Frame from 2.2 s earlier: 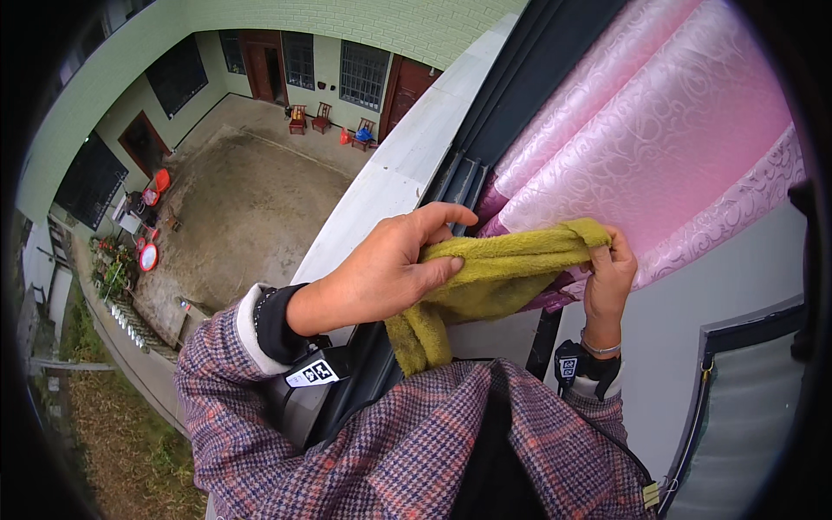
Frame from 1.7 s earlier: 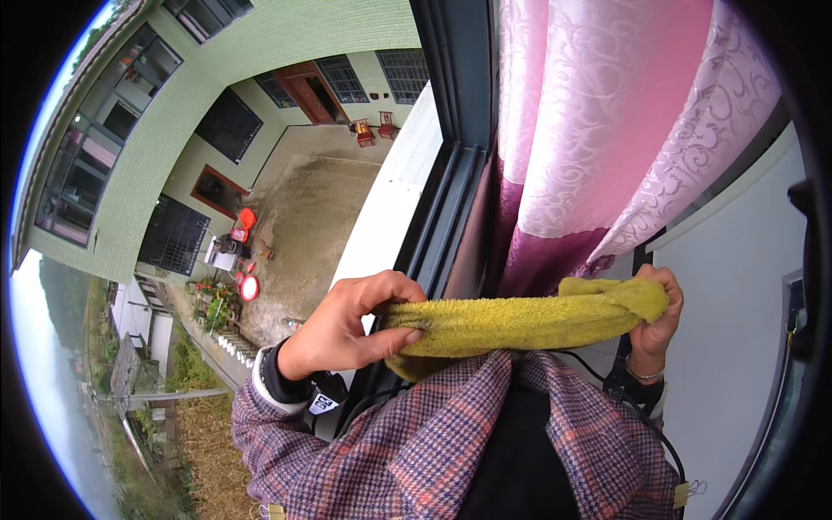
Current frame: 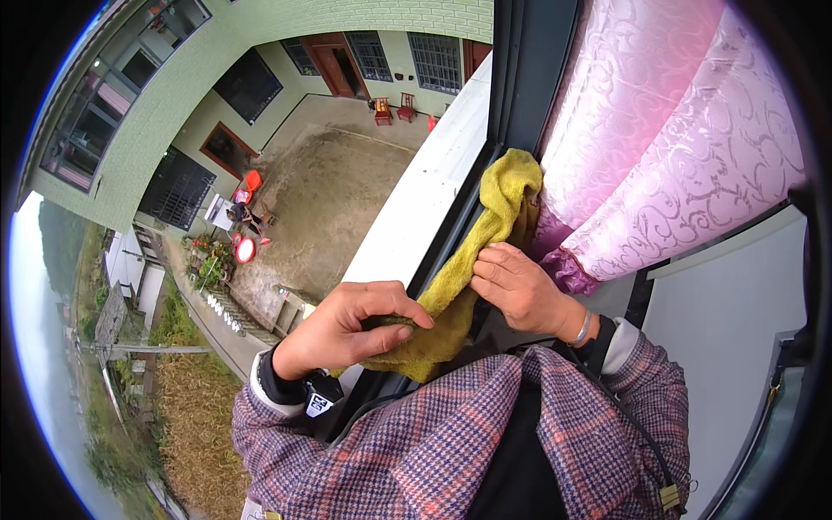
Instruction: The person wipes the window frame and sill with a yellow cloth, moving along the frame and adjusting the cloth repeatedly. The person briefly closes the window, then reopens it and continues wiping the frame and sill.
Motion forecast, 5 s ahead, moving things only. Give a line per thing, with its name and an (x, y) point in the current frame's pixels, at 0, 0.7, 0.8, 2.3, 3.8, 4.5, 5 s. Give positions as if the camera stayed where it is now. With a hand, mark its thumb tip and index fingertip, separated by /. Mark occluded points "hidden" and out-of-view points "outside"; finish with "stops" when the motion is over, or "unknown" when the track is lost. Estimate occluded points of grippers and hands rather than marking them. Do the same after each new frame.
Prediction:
yellow cloth: (465, 266) (486, 225) (490, 220) (510, 408) (486, 377) (496, 369) (468, 378)
left hand: (413, 337)/(424, 326) (471, 202)/(479, 195) (474, 197)/(482, 190) (509, 458)/(539, 438) (459, 423)/(470, 417) (459, 420)/(463, 406) (393, 438)/(406, 425)
right hand: (490, 293)/(475, 278) (530, 193)/(519, 178) (531, 189)/(520, 173) (526, 318)/(501, 304) (526, 331)/(521, 330) (525, 326)/(512, 320) (507, 263)/(489, 264)

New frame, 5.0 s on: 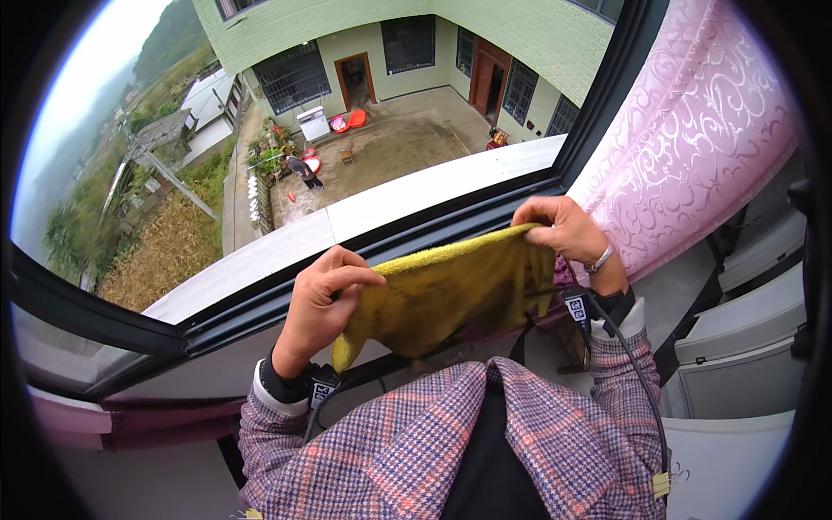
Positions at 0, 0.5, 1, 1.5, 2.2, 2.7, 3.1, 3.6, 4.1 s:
yellow cloth: (449, 289) (443, 225) (515, 210) (508, 205) (521, 211) (527, 216) (528, 217) (474, 303) (488, 300)
left hand: (358, 291)/(382, 280) (366, 270)/(380, 258) (471, 251)/(486, 240) (435, 249)/(451, 238) (486, 231)/(497, 222) (490, 233)/(502, 227) (495, 232)/(509, 212) (473, 284)/(490, 279) (480, 316)/(489, 300)
right hand: (528, 236)/(515, 228) (440, 271)/(432, 245) (525, 210)/(526, 201) (485, 241)/(484, 222) (536, 211)/(535, 205) (543, 209)/(538, 197) (549, 206)/(550, 196) (509, 300)/(498, 267) (503, 272)/(497, 260)

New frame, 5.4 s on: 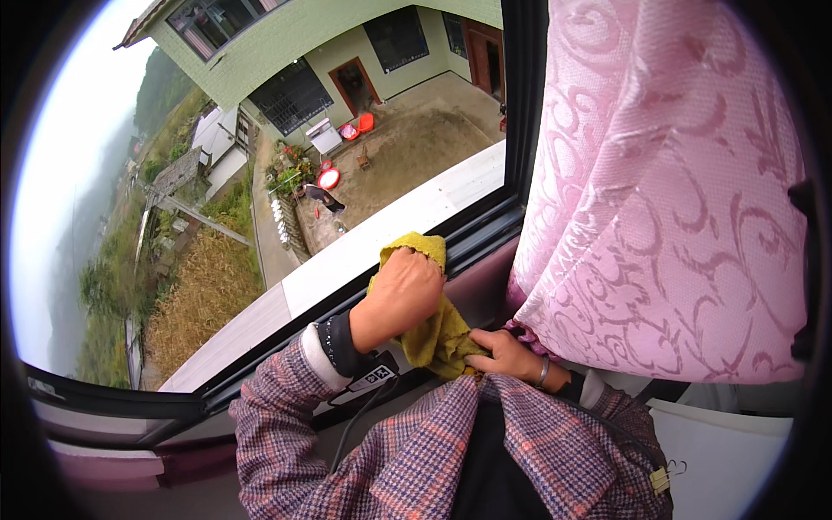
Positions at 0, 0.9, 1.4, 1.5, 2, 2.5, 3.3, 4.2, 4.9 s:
yellow cloth: (429, 318) (465, 297) (482, 290) (486, 288) (404, 331) (477, 322) (439, 303) (481, 301) (464, 351)
left hand: (434, 286)/(421, 287) (472, 240)/(467, 239) (499, 209)/(500, 201) (481, 208)/(489, 194) (369, 307)/(365, 270) (496, 258)/(495, 241) (416, 251)/(413, 218) (496, 236)/(500, 225) (465, 332)/(474, 326)
right hand: (467, 362)/(466, 345) (482, 350)/(480, 335) (492, 345)/(488, 323) (493, 345)/(488, 325) (482, 377)/(467, 359) (489, 366)/(483, 347) (490, 368)/(481, 347) (496, 359)/(493, 343) (495, 347)/(489, 335)

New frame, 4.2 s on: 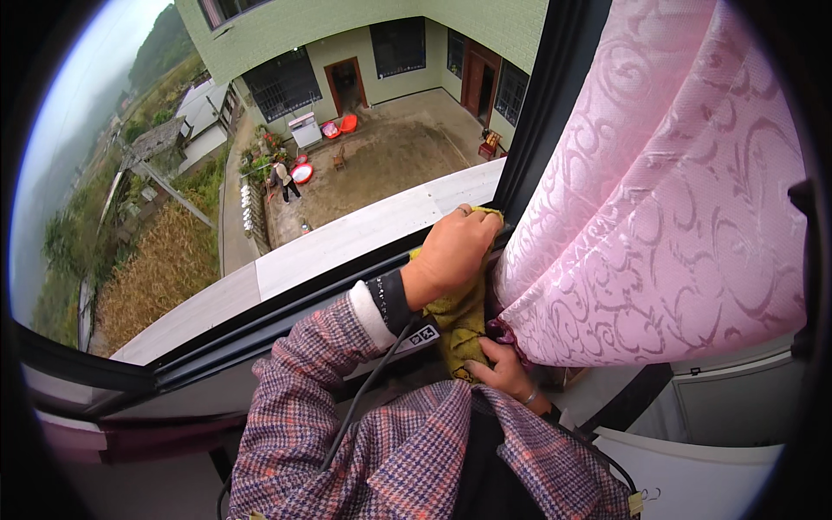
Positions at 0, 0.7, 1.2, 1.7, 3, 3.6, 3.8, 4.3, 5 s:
yellow cloth: (460, 305) (441, 352) (421, 347) (407, 354) (428, 296) (423, 268) (455, 247) (455, 244) (464, 280)
left hand: (484, 244)/(490, 233) (447, 331)/(454, 327) (430, 344)/(434, 338) (414, 347)/(422, 342) (430, 263)/(434, 242) (467, 253)/(464, 240) (498, 237)/(494, 228) (498, 239)/(495, 227) (454, 259)/(462, 223)
right hand: (467, 365)/(465, 349) (470, 352)/(465, 340) (489, 212)/(509, 214) (500, 242)/(497, 244) (449, 355)/(442, 357) (461, 367)/(455, 365) (457, 367)/(452, 363) (445, 373)/(441, 367) (473, 354)/(477, 330)

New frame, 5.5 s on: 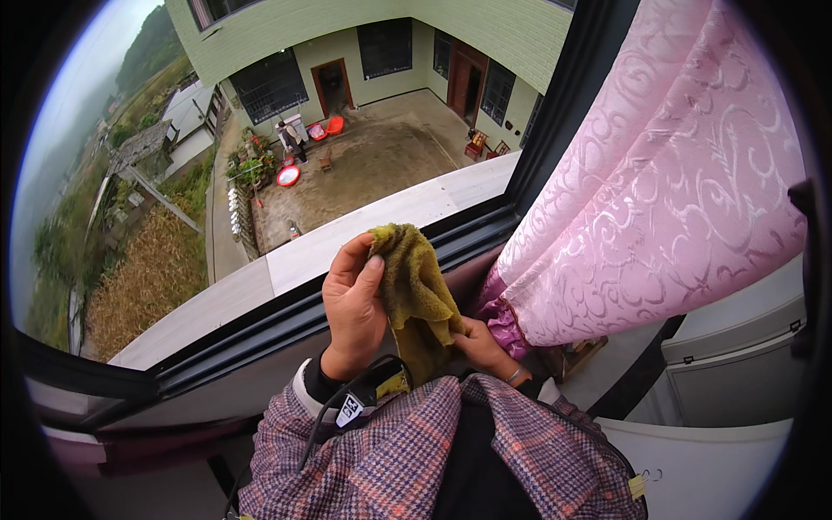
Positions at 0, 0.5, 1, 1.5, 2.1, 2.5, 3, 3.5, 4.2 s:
yellow cloth: (416, 296) (461, 309) (455, 282) (457, 311) (451, 307) (404, 326) (453, 328) (483, 311) (479, 315)
left hand: (384, 266)/(384, 241) (477, 259)/(478, 234) (432, 231)/(447, 197) (473, 243)/(472, 235) (424, 261)/(429, 234) (376, 299)/(374, 270) (477, 276)/(476, 246) (502, 242)/(511, 221) (462, 268)/(482, 237)
right hand: (443, 335)/(432, 326) (462, 332)/(456, 322) (464, 327)/(458, 315) (463, 341)/(458, 326) (480, 341)/(470, 328) (440, 358)/(431, 348) (468, 355)/(463, 344) (487, 346)/(484, 330) (490, 357)/(484, 339)

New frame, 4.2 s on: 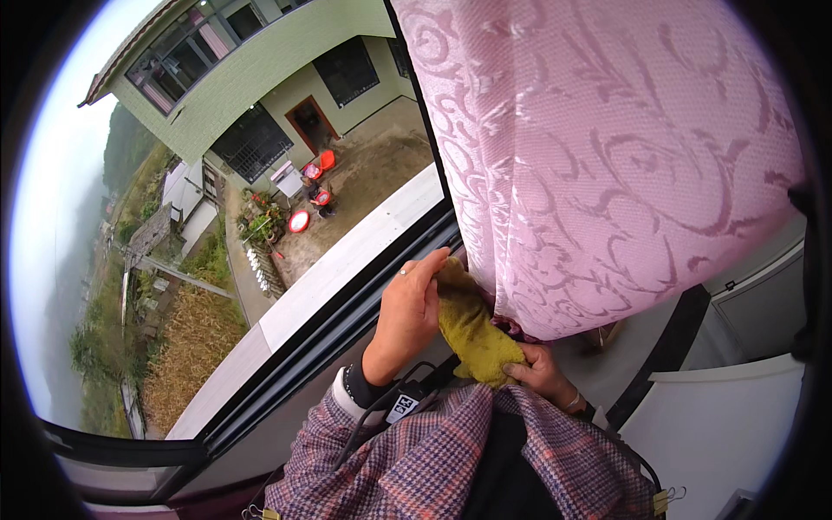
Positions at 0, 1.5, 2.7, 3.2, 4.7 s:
yellow cloth: (473, 329) (492, 399) (469, 383) stops
left hand: (437, 290)/(446, 253) (461, 219)/(480, 208) (478, 233)/(496, 218) (479, 237)/(490, 226) (444, 237)/(465, 218)
right hand: (502, 365)/(493, 347) (509, 413)/(511, 408) (477, 397)/(480, 392) (477, 396)/(481, 395) (475, 396)/(485, 399)

